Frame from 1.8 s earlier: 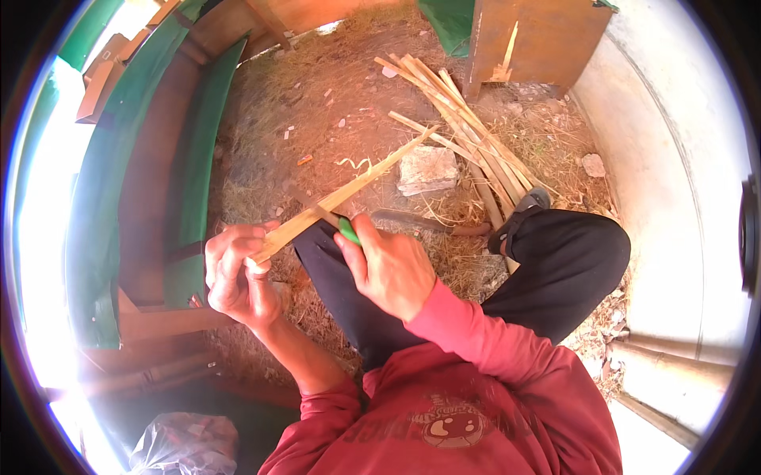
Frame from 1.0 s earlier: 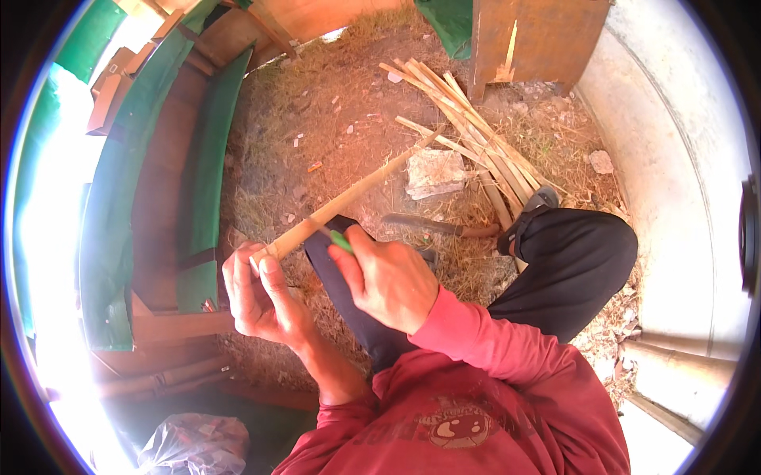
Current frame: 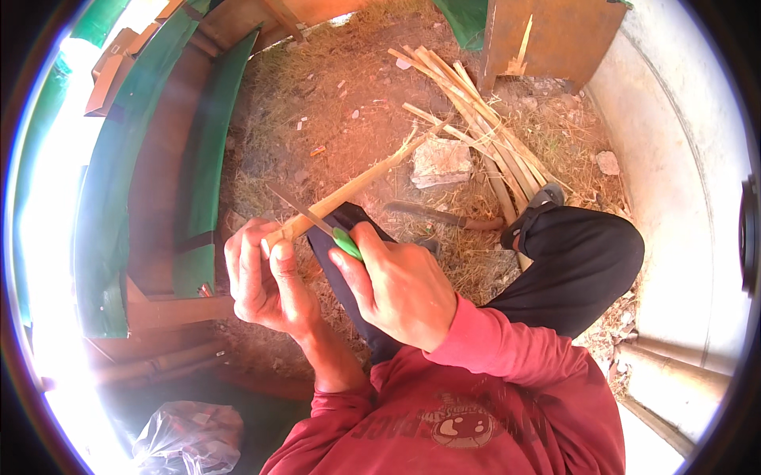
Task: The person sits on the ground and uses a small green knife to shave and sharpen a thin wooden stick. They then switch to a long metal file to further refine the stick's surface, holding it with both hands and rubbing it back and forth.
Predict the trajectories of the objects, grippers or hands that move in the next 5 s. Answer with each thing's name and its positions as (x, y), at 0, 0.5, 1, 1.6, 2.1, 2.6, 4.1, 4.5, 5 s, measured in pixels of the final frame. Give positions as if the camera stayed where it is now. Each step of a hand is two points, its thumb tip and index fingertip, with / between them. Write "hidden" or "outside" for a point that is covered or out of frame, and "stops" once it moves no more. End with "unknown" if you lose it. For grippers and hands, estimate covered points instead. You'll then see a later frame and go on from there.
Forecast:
thin bamboo stick: (353, 186) (367, 179) (378, 187) (365, 176) (364, 193) (352, 196) (364, 196) (350, 197) (367, 194)
small green-handled knife: (329, 230) (401, 187) (446, 166) (471, 197) (343, 231) (346, 216) (331, 237) (344, 219) (347, 239)
left hand: (279, 236)/(268, 223) (282, 242)/(269, 227) (306, 248)/(285, 230) (261, 256)/(245, 230) (283, 251)/(276, 241) (272, 253)/(267, 245) (291, 253)/(274, 241) (280, 255)/(267, 244) (296, 257)/(286, 241)
right hand: (339, 255)/(359, 247) (397, 204)/(409, 201) (441, 169)/(454, 164) (463, 201)/(471, 206) (354, 261)/(364, 249) (352, 235)/(371, 232) (345, 256)/(366, 251) (357, 237)/(372, 234) (359, 265)/(378, 256)

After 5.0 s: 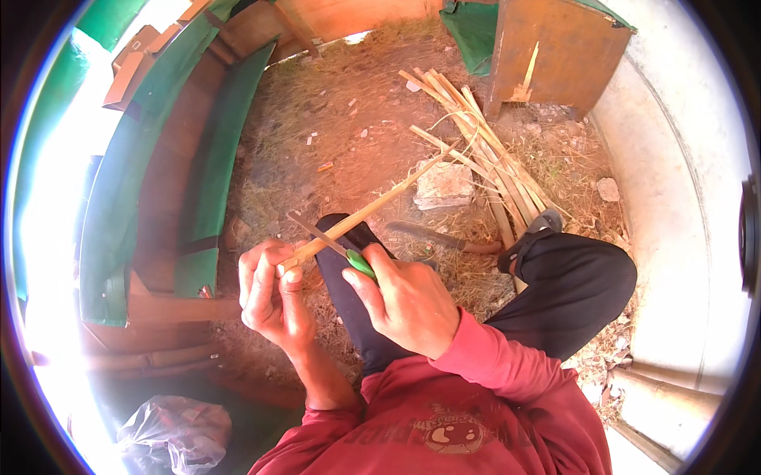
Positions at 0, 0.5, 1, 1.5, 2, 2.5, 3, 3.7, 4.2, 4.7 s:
thin bamboo stick: (364, 211) (373, 209) (371, 212) (384, 204) (365, 212) (355, 214) (357, 210) (354, 212) (361, 210) (377, 213)
small green-handled knife: (344, 252) (350, 243) (419, 211) (470, 210) (343, 248) (325, 262) (374, 229) (443, 235) (339, 251) (366, 245)
left hand: (295, 264)/(288, 249) (293, 265)/(288, 247) (299, 267)/(293, 252) (299, 272)/(292, 251) (297, 261)/(286, 255) (298, 264)/(284, 251) (290, 264)/(280, 254) (285, 260)/(274, 249) (289, 259)/(284, 245) (315, 274)/(306, 257)
right hand: (353, 276)/(371, 269) (357, 265)/(374, 256) (420, 227)/(431, 227) (466, 212)/(473, 222) (351, 265)/(367, 271) (326, 282)/(352, 285) (371, 243)/(385, 250) (437, 231)/(442, 228) (343, 264)/(367, 264) (371, 260)/(388, 258)

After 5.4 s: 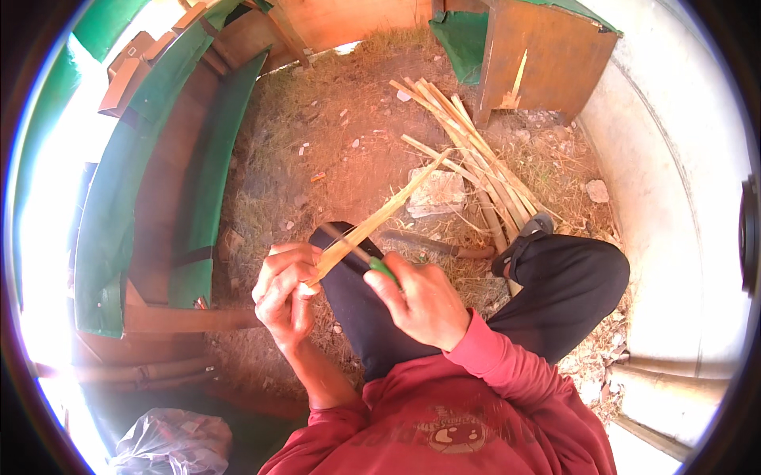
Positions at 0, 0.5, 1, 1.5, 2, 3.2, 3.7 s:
thin bamboo stick: (379, 217) (379, 216) (377, 216) (370, 212) stops
small green-handled knife: (367, 259) (368, 251) (454, 221) (353, 247) (417, 210) (355, 245) (383, 230)
left hand: (321, 281)/(310, 271) (320, 281)/(307, 270) (321, 278)/(305, 264) (302, 264)/(290, 257) (300, 260)/(289, 251) (296, 254)/(290, 247) (296, 251)/(294, 249)
right hand: (373, 276)/(387, 277) (368, 265)/(387, 263) (439, 222)/(451, 229) (356, 261)/(372, 262) (412, 217)/(423, 225) (357, 263)/(377, 262) (380, 234)/(396, 237)

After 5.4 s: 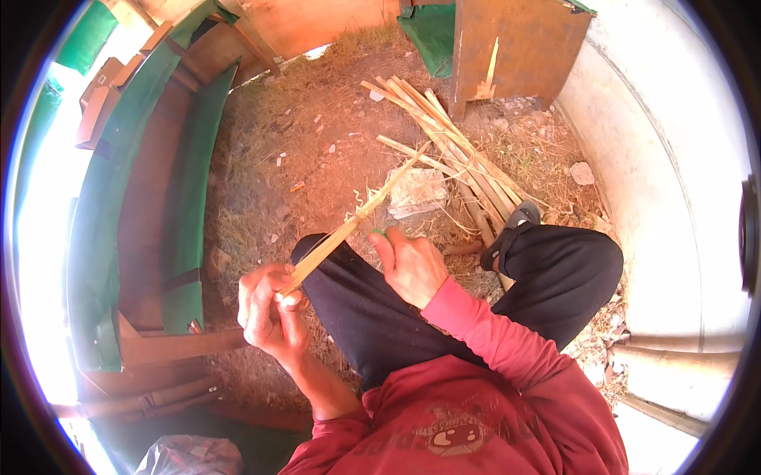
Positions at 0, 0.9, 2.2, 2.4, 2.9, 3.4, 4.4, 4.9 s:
thin bamboo stick: (358, 218) (355, 219) (342, 218) (338, 223) (341, 226) (342, 226) (338, 234) (330, 234)
small green-handled knife: (376, 230) (398, 224) (376, 227) (346, 244) (403, 219) (387, 219) (337, 256) (355, 250)
left hand: (298, 293)/(283, 272) (298, 293)/(285, 276) (274, 280)/(263, 267) (275, 284)/(263, 271) (279, 287)/(270, 276) (289, 290)/(275, 278) (287, 292)/(278, 286) (272, 283)/(266, 274)
right hand: (376, 241)/(391, 246) (382, 242)/(391, 243) (370, 236)/(384, 242) (352, 250)/(371, 257) (401, 224)/(413, 230) (379, 232)/(394, 238) (338, 266)/(363, 265) (355, 259)/(370, 256)

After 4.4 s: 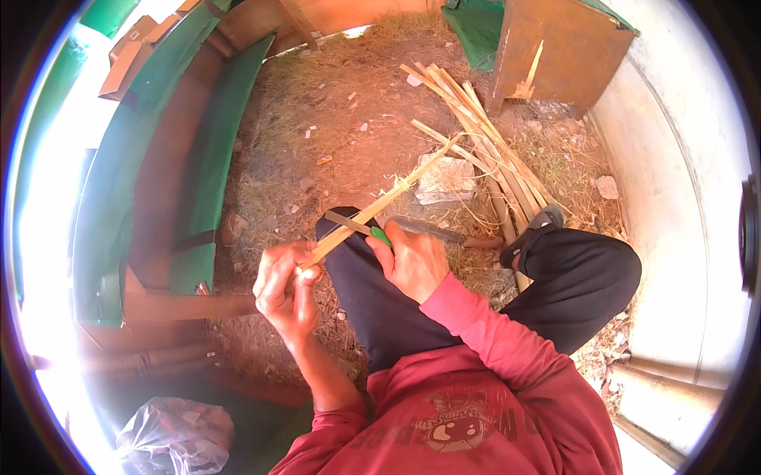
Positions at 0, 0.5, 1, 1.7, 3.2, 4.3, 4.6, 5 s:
thin bamboo stick: (377, 207) (368, 206) (396, 188) (392, 187) (386, 187) (414, 189) (392, 193) (381, 192)
small green-handled knife: (369, 230) (385, 227) (379, 211) (404, 217) (421, 196) (392, 236) (383, 224) (383, 219)
left hand: (316, 259)/(307, 252) (300, 249)/(294, 239) (323, 232)/(314, 217) (326, 231)/(320, 219) (310, 242)/(305, 224) (348, 267)/(334, 246) (315, 246)/(310, 234) (301, 239)/(302, 232)
right hand: (368, 240)/(393, 243) (383, 236)/(399, 235) (378, 226)/(396, 223) (410, 223)/(420, 235) (418, 210)/(429, 217) (400, 243)/(415, 252) (381, 232)/(403, 236) (381, 227)/(401, 227)

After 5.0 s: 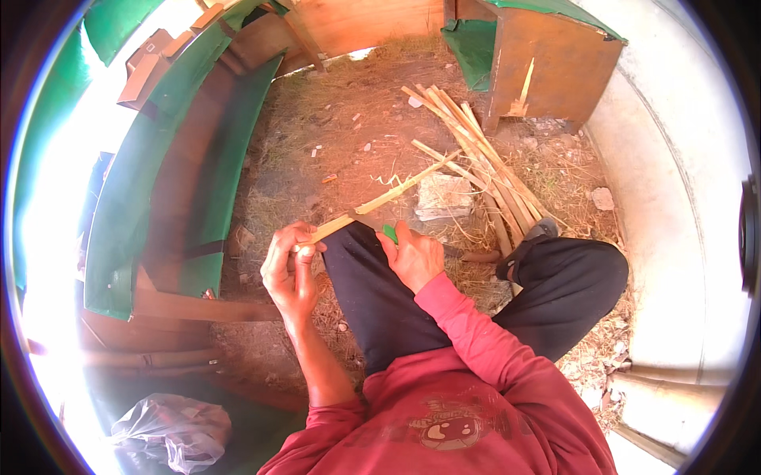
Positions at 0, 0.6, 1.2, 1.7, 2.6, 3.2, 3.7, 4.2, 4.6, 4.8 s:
thin bamboo stick: (379, 201) (389, 198) (384, 193) (390, 199) (386, 192) (389, 204) (400, 196) (386, 197) (381, 191) (369, 143)
small green-handled knife: (383, 229) (382, 226) (423, 233) (383, 231) (394, 198) (391, 215) (420, 201) (415, 176) (450, 145) (471, 241)
left hand: (307, 240)/(308, 234) (335, 235)/(329, 225) (321, 237)/(315, 226) (331, 233)/(324, 227) (334, 222)/(329, 218) (328, 233)/(325, 229) (348, 223)/(345, 218) (325, 224)/(326, 220) (321, 206)/(319, 201) (304, 133)/(302, 130)
right hand: (381, 236)/(400, 237) (386, 234)/(401, 243) (425, 233)/(434, 244) (380, 240)/(395, 251) (412, 224)/(417, 207) (412, 229)/(419, 219) (440, 215)/(445, 205) (431, 188)/(439, 190) (454, 160)/(455, 157) (472, 248)/(478, 243)

